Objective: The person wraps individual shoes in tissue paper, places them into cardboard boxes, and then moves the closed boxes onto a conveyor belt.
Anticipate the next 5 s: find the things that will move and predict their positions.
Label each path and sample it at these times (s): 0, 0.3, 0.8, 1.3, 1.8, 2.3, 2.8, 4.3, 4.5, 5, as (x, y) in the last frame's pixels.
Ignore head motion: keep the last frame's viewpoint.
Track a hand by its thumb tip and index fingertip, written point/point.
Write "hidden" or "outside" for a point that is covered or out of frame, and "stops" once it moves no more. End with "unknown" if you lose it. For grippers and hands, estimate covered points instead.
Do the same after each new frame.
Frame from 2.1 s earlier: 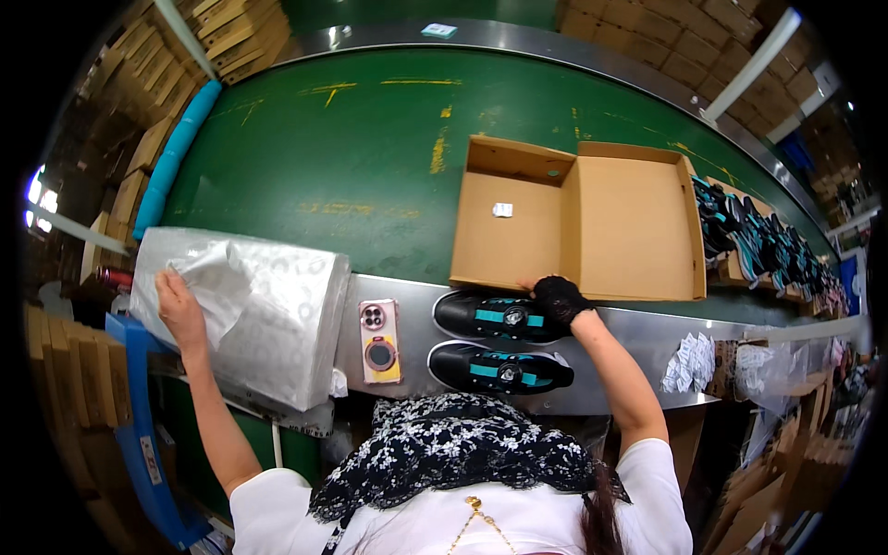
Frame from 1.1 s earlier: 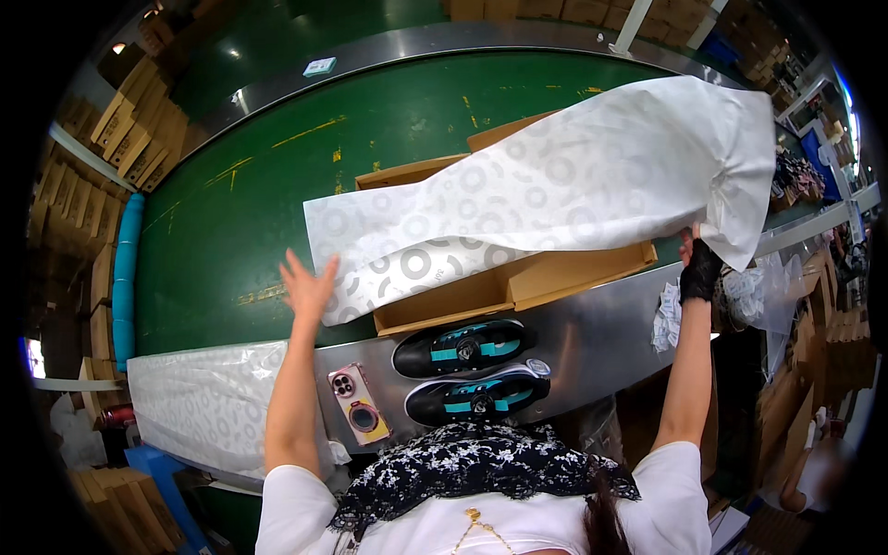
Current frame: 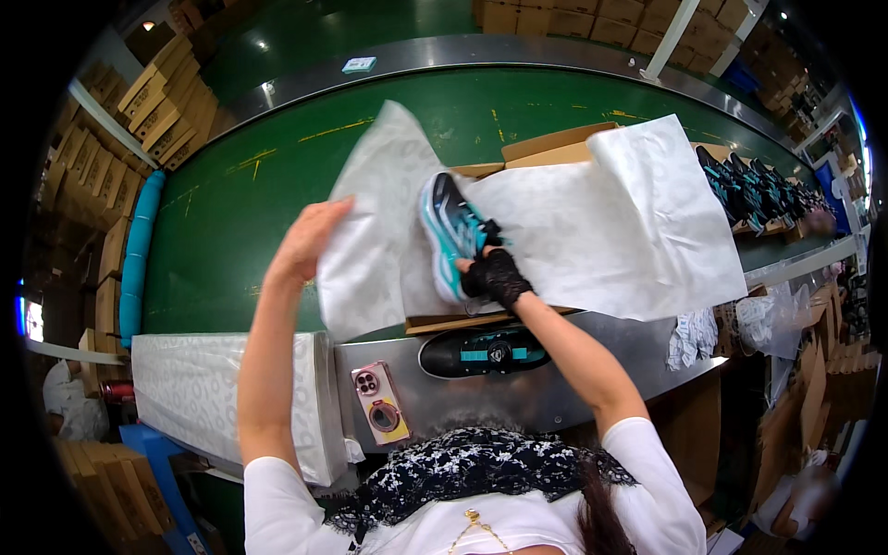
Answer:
cardboard shoe box: (520, 229) (520, 229) (520, 229) (520, 229) (520, 229) (420, 236) (420, 263) (250, 419) (239, 491) outside
black and teal sneaker: (486, 352) (486, 352) (481, 354) (448, 311) (433, 245) hidden hidden hidden hidden hidden
black and teal sneaker: hidden (643, 193) (643, 193) (643, 193) (643, 193) (643, 193) (643, 193) (643, 193) (643, 193) (590, 195)
patterned tissue paper sheet: (534, 236) (515, 227) (509, 227) (485, 228) (485, 228) hidden hidden hidden hidden hidden
left hand: (353, 205)/(367, 219) (454, 249)/(442, 220) (473, 302)/(460, 259) (431, 356)/(411, 306) (440, 242)/(441, 254) (363, 263)/(372, 263) (383, 227)/(400, 234) (247, 494)/(244, 463) (257, 545)/(259, 526) (301, 474)/(305, 463)
right hand: (457, 268)/(471, 265) (493, 268)/(501, 240) (540, 366)/(545, 352) (505, 326)/(510, 277) (521, 358)/(525, 341) (509, 302)/(491, 281) (528, 288)/(495, 246) unknown

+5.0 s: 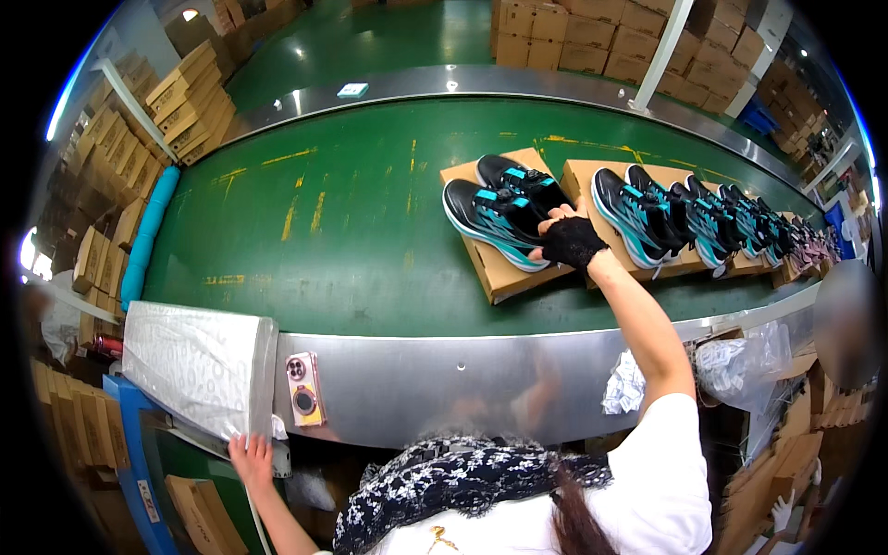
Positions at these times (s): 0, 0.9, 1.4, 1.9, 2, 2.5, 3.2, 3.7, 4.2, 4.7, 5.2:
cardboard shoe box: (511, 233) (511, 233) (490, 226) (452, 262) (461, 262) (469, 260) stops
black and teal sneaker: (497, 222) (400, 403) (420, 418) (420, 418) (420, 418) (420, 418) (420, 418) (420, 418) (420, 418) (420, 418) (416, 425)
black and teal sneaker: (527, 187) (409, 355) (413, 370) stops
patterned tissue paper sheet: hidden hidden hidden hidden hidden hidden (204, 366) (207, 374) (271, 281) (456, 254) (489, 252)
bunch of small white sachets: hidden hidden hidden hidden (642, 383) (571, 380) (574, 391) stops
small white sachet: hidden hidden hidden hidden hidden hidden (500, 266) (437, 260) (437, 260) hidden hidden
small white sachet: hidden hidden hidden hidden hidden hidden (488, 310) (529, 374) (523, 377) (515, 381) (515, 381)
left hand: (233, 438)/(242, 434) (414, 330)/(405, 313) (451, 331)/(433, 296) (389, 336)/(385, 327) (403, 335)/(398, 327) (374, 322)/(373, 316) (234, 386)/(216, 379) (215, 384)/(212, 386) (255, 237)/(265, 240) (346, 300)/(332, 260) (331, 290)/(334, 293)
right hand: (532, 258)/(540, 235) (437, 416)/(443, 388) (477, 291)/(482, 254) (600, 358)/(620, 360) (632, 377)/(652, 385) (555, 394)/(568, 390) (505, 317)/(511, 295) (532, 370)/(540, 355) (358, 334)/(369, 282) (667, 261)/(667, 260) (476, 431)/(480, 419)

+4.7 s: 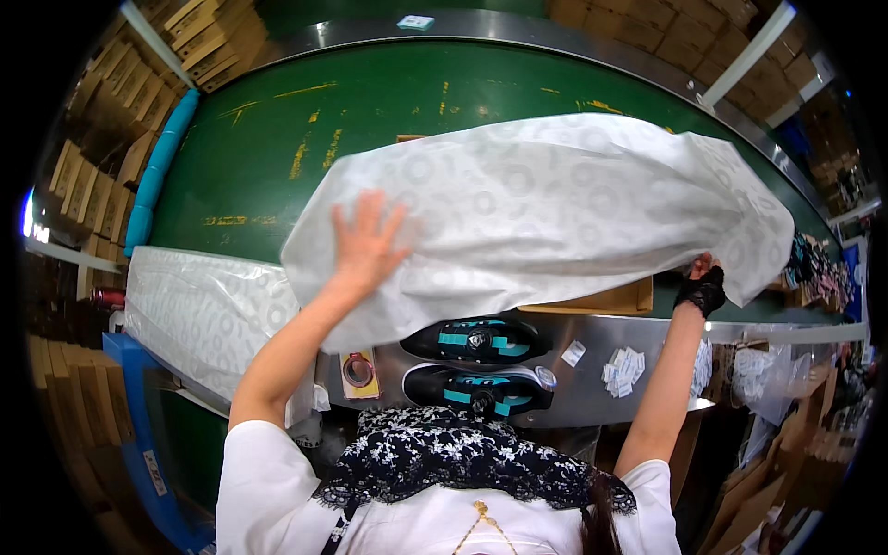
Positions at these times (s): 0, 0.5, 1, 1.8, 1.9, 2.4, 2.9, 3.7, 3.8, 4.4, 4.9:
cardboard shoe box: (583, 294) (583, 294) (583, 294) (583, 294) (583, 294) (583, 294) (487, 224) (446, 205) (449, 202) (203, 385) (298, 551)
black and teal sneaker: (479, 390) (469, 388) (497, 205) hidden hidden hidden hidden hidden hidden hidden hidden
black and teal sneaker: (472, 339) (472, 339) (472, 339) (472, 339) (473, 331) (403, 260) (457, 225) hidden hidden hidden hidden
black and teal sneaker: (665, 202) (665, 202) (665, 202) (665, 202) (665, 202) (665, 202) (665, 202) (665, 202) (665, 202) (629, 181) (594, 210)
black and teal sneaker: (694, 194) (694, 194) (694, 194) (694, 194) (694, 194) (694, 194) (694, 194) (694, 194) (694, 194) (665, 171) (617, 182)
patterned tissue paper sheet: (534, 215) (556, 216) (550, 210) (510, 222) (512, 219) (505, 208) (505, 208) hidden hidden hidden hidden
left hand: (405, 248)/(397, 203) (382, 235)/(379, 238) (311, 203)/(314, 212) (462, 261)/(457, 221) (472, 273)/(461, 226) (384, 314)/(366, 273) (466, 222)/(461, 241) (383, 230)/(396, 238) (378, 215)/(404, 224) (183, 418)/(197, 388) (229, 380)/(235, 372)
right hand: (715, 260)/(713, 258) (526, 397)/(532, 385) (494, 239)/(502, 255) (524, 364)/(532, 348) (520, 369)/(525, 354) (506, 324)/(514, 304) (512, 317)/(518, 297) (507, 275)/(488, 246) (526, 248)/(505, 209) (646, 230)/(659, 204) (622, 247)/(642, 233)

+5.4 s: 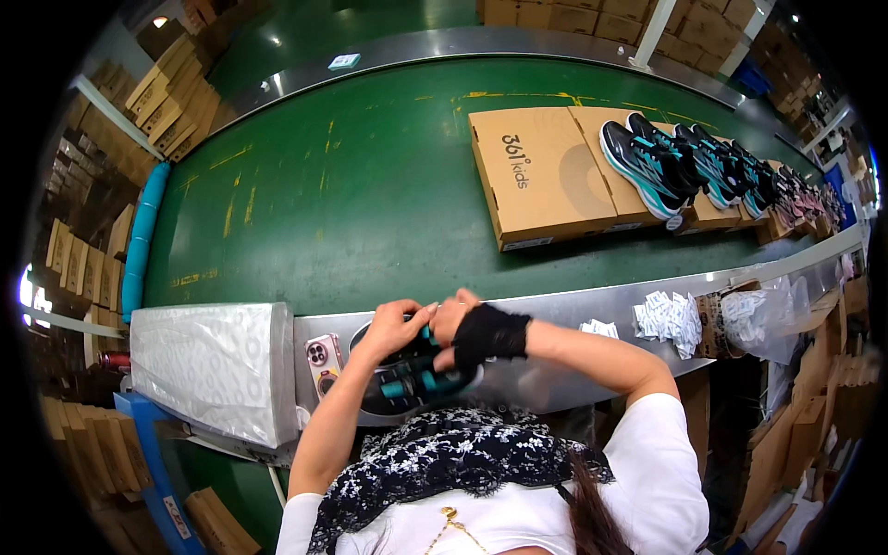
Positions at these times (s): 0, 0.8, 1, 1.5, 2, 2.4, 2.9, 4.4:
cardboard shoe box: (538, 173) (446, 219) (456, 219) stops
black and teal sneaker: (413, 388) (431, 393) (431, 393) (431, 393) (431, 393) (431, 393) (431, 393) hidden
black and teal sneaker: (402, 344) (426, 343) stops
patterned tissue paper sheet: hidden hidden hidden (220, 360) (209, 380) (233, 295) (452, 213) (467, 194)
small white sachet: (528, 340) (528, 340) (537, 344) (524, 341) (379, 263) hidden hidden hidden
left hand: (432, 308)/(420, 312) (377, 305)/(368, 299) (303, 306)/(299, 298) (244, 382)/(229, 381) (165, 378)/(166, 377) (221, 227)/(227, 224) (348, 278)/(335, 246) (367, 234)/(372, 223)
right hand: (454, 327)/(458, 310) (527, 319)/(539, 302) (524, 350)/(529, 342) (529, 340)/(529, 330) (426, 289)/(424, 262) (362, 304)/(358, 272) (655, 216)/(660, 214) (413, 295)/(419, 280)

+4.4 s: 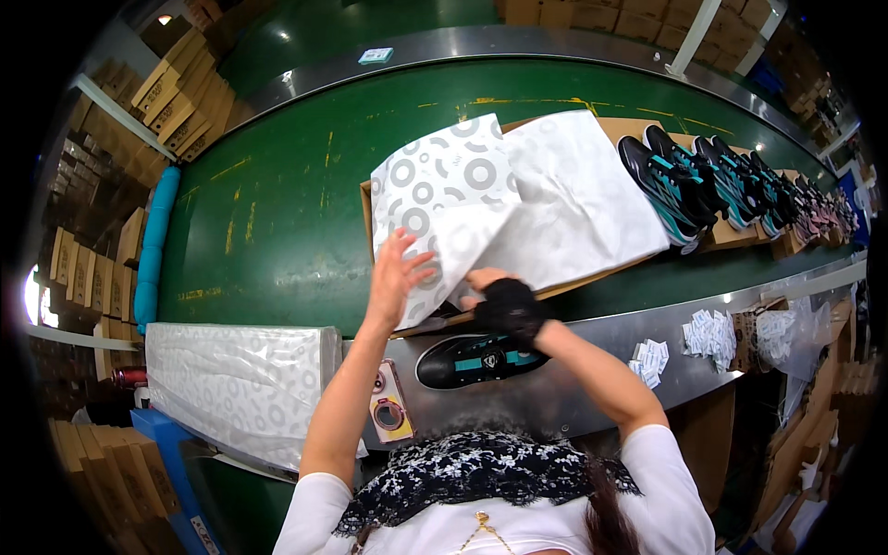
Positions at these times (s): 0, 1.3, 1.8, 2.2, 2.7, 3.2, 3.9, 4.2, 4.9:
cardboard shoe box: (506, 229) (506, 229) (470, 229) (421, 243) (422, 249) (241, 353) outside outside hidden
black and teal sneaker: (481, 361) (405, 276) (441, 247) hidden hidden hidden hidden hidden hidden
black and teal sneaker: (659, 191) (659, 191) (659, 191) (659, 191) (659, 191) (659, 191) (620, 215) (572, 325) (500, 410)
black and teal sneaker: (687, 176) (687, 176) (687, 176) (687, 176) (687, 176) (687, 176) (634, 172) (588, 259) (501, 354)
patterned tissue paper sheet: (513, 208) (485, 219) (485, 219) hidden hidden hidden hidden hidden hidden
left hand: (407, 248)/(408, 234) (410, 324)/(391, 290) (444, 242)/(451, 255) (342, 280)/(356, 277) (352, 260)/(384, 258) (216, 429)/(224, 402) outside unknown
right hand: (458, 309)/(461, 293) (571, 390)/(556, 374) (519, 318)/(523, 293) (508, 297)/(485, 277) (519, 253)/(484, 221) (630, 245)/(635, 218) (642, 228)/(663, 201) (624, 327)/(647, 283) (550, 416)/(550, 391)

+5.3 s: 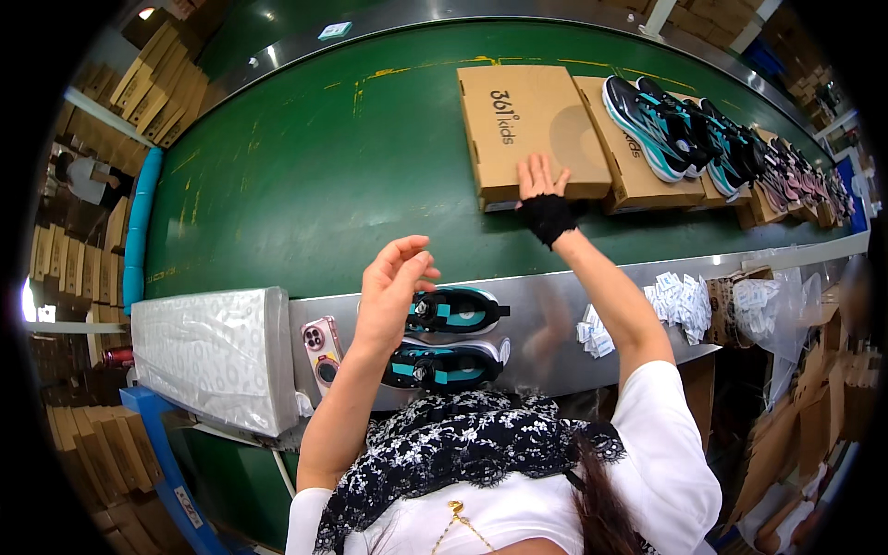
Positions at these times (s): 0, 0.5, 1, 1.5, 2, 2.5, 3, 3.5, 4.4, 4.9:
cardboard shoe box: (531, 136) (520, 185) (479, 194) stops
black and teal sneaker: (441, 366) (441, 366) (441, 366) (441, 366) (441, 366) (441, 366) (441, 366) (441, 366) (403, 202) hidden
patterned tissue paper sheet: hidden hidden (208, 356) (208, 356) (208, 356) (181, 326) (464, 167) (534, 183) (506, 163) (481, 184)
small white sachet: hidden hidden hidden (447, 226) (368, 234) (368, 234) hidden hidden hidden hidden
left hand: (426, 255)/(425, 238) (429, 252)/(421, 265) outside/(574, 550) (261, 338)/(254, 334) (257, 361)/(232, 359) (159, 303)/(168, 306) (442, 235)/(426, 178) (320, 254)/(320, 260) (325, 165)/(335, 165) (422, 274)/(416, 241)
right hand: (525, 197)/(523, 162) (633, 259)/(635, 253) (619, 325)/(623, 318) (587, 360)/(564, 324) outside (423, 346)/(402, 294) (635, 136)/(637, 139) (684, 253)/(700, 241) (405, 223)/(418, 231) (521, 259)/(527, 243)

